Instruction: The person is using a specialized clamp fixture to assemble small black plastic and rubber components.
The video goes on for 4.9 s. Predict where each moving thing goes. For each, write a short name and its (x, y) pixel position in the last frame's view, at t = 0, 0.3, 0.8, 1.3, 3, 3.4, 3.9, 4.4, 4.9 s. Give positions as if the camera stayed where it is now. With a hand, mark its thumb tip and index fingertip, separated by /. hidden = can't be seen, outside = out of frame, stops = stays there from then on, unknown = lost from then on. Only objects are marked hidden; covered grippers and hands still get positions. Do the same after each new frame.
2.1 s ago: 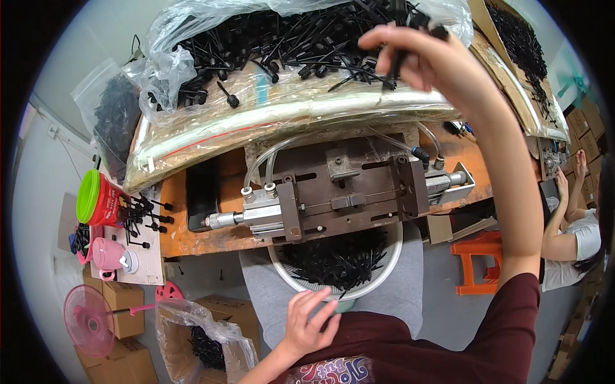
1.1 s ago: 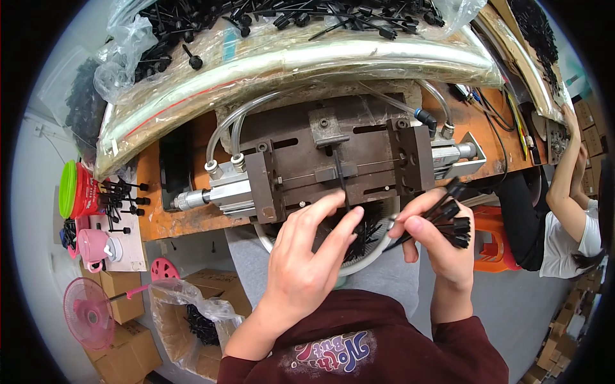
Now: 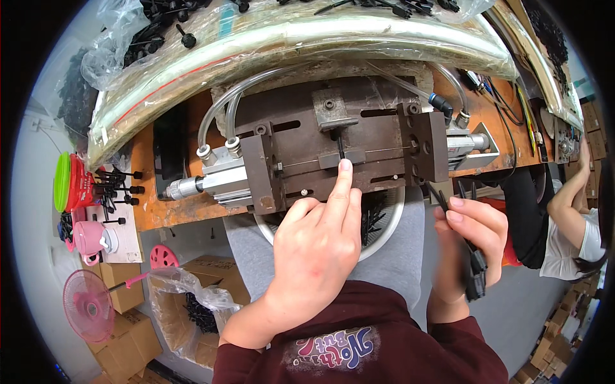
bunch of black plastic wands: (465, 248) (435, 250) (442, 239) (431, 243) (452, 251) (464, 251) (458, 250) (458, 259) (456, 252)
black plastic wand: (342, 156) (345, 170) hidden hidden hidden hidden hidden hidden hidden
black plastic wand: hidden hidden (344, 168) (343, 155) hidden hidden hidden hidden hidden
left hand: (349, 213)/(349, 194) (373, 258)/(381, 225) (347, 235)/(354, 212) (348, 214)/(350, 193) (350, 216)/(351, 195) outside outside (453, 342)/(440, 349) (431, 327)/(473, 295)
right hand: (425, 222)/(448, 216) (418, 227)/(426, 212) (421, 204)/(425, 192) (393, 233)/(420, 222) (425, 233)/(445, 225) (449, 236)/(456, 221) (446, 238)/(453, 222) (439, 240)/(448, 228) (443, 232)/(449, 220)

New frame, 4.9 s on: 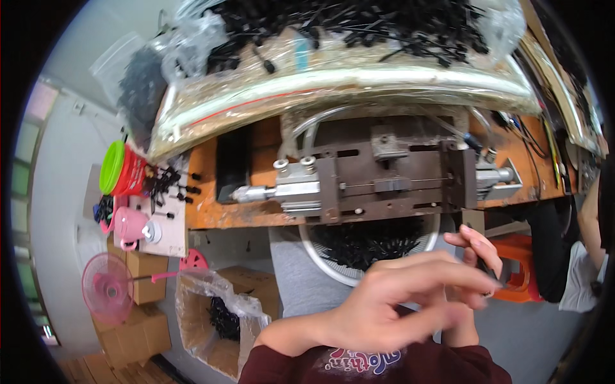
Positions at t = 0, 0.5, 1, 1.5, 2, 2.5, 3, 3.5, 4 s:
bunch of black plastic wands: (480, 269) (490, 267) (498, 264) (470, 269) (429, 270) hidden hidden hidden hidden
black plastic wand: hidden hidden hidden hidden (409, 231) (394, 182) (393, 181) (388, 229) hidden
black plastic wand: hidden hidden hidden hidden hidden (459, 262) (434, 220) (407, 198) (394, 182)
right hand: (470, 252)/(476, 241) (479, 253)/(485, 239) (485, 243)/(489, 227) (453, 246)/(458, 239) (419, 241)/(426, 223) (423, 288)/(469, 220) (415, 256)/(428, 241) (408, 242)/(412, 229) (402, 230)/(401, 217)

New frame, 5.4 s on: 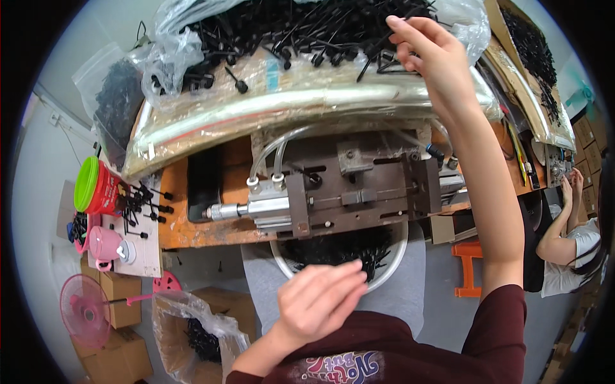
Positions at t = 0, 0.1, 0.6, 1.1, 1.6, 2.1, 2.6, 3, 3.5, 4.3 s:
black plastic wand: hidden (416, 47) (365, 251) (372, 271) (377, 274) (375, 274) (374, 273) (372, 275) (356, 267) (359, 199)
black plastic wand: (305, 173) (305, 173) (305, 173) (305, 173) (305, 173) (305, 173) (305, 173) (305, 173) (305, 173) (432, 220)
left hand: (360, 286)/(359, 277) (354, 275)/(354, 263) (350, 292)/(362, 276) (366, 313)/(368, 299) (363, 315)/(367, 299) (359, 314)/(365, 300) (358, 311)/(360, 297) (358, 311)/(360, 296) (350, 305)/(354, 291) (361, 248)/(362, 234)
right hand: (392, 26)/(393, 32) (399, 51)/(400, 59) (369, 233)/(359, 235) (382, 228)/(370, 235) (389, 232)/(379, 242) (386, 237)/(377, 245) (384, 243)/(375, 246) (380, 247)/(373, 251) (371, 236)/(385, 215) (476, 216)/(469, 208)

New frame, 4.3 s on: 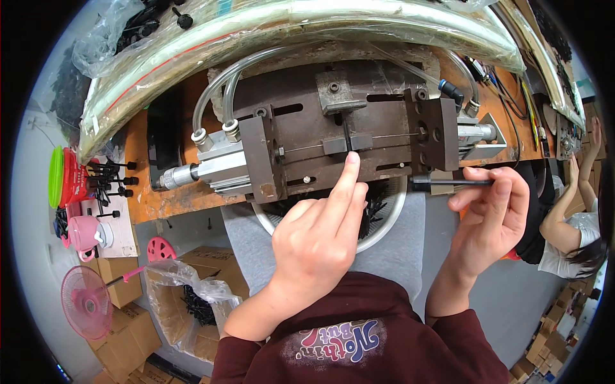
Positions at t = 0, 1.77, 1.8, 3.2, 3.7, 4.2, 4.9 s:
black plastic wand: (452, 182) (375, 258) (375, 271) (128, 188) (125, 195) stops
left hand: (352, 208)/(353, 190) (363, 303)/(368, 288) (360, 308)/(364, 294) (135, 197)/(134, 197) (142, 233)/(136, 227) (266, 261)/(255, 248) (293, 261)/(291, 246)
right hand: (503, 182)/(494, 170) (415, 188)/(387, 194) (428, 175)/(400, 178) (297, 254)/(285, 245) (362, 172)/(352, 163) outside outside

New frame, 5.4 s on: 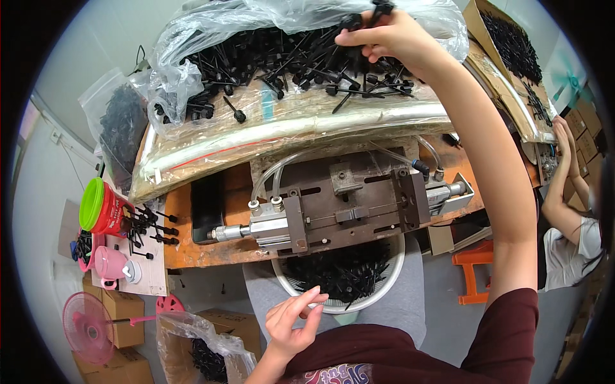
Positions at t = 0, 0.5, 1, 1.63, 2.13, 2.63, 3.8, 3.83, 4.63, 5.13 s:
bunch of black plastic wands: (365, 21) (428, 98) (387, 262) (435, 250) (434, 245) (393, 265) (434, 285) (435, 288) (441, 253) (435, 248)
black plastic wand: hidden hidden (364, 254) (353, 212) (353, 210) (360, 244) hidden hidden hidden hidden
left hand: (317, 304)/(315, 287) (327, 294)/(327, 278) (367, 288)/(361, 266) (361, 255)/(361, 239) (359, 256)/(359, 241) (393, 290)/(388, 265) (375, 270)/(387, 248) (378, 274)/(394, 251) (360, 258)/(361, 242) (362, 258)/(362, 240)
right hand: (341, 43)/(355, 37) (386, 109)/(387, 88) (374, 258)/(374, 238) (400, 256)/(427, 240) (405, 251)/(433, 232) (387, 273)/(392, 252) (398, 272)/(410, 264) (394, 277)/(404, 268) (426, 252)/(424, 244) (429, 245)/(424, 240)

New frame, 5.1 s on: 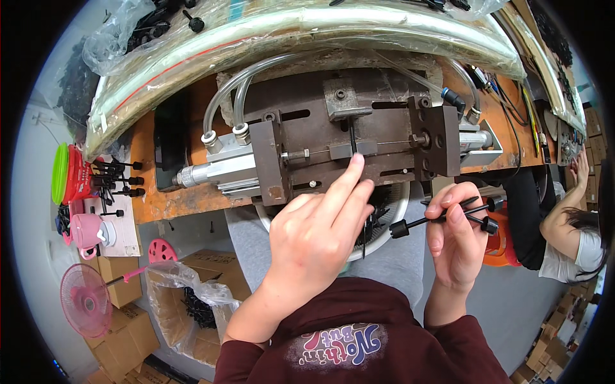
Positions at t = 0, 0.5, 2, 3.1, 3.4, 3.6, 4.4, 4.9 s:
bunch of black plastic wands: (461, 215) (472, 222) hidden hidden hidden hidden hidden hidden
black plastic wand: (423, 222) (359, 176) hidden hidden hidden hidden hidden hidden
black plastic wand: hidden hidden (354, 182) (359, 167) (297, 225) (283, 248) (298, 249) hidden
black plastic wand: hidden hidden (460, 235) (381, 163) (354, 143) (353, 141) hidden hidden
left hand: (361, 211)/(363, 187) (364, 234)/(363, 210) (358, 242)/(356, 210) (354, 216)/(356, 200) (314, 264)/(286, 219) (318, 271)/(308, 236) (299, 264)/(321, 256) (340, 283)/(333, 245)
right hand: (454, 209)/(448, 200) (444, 212)/(452, 183) (437, 193)/(447, 174) (378, 215)/(392, 195) (358, 204)/(365, 192) (363, 204)/(367, 191) (347, 230)/(344, 224) (375, 224)/(372, 219)

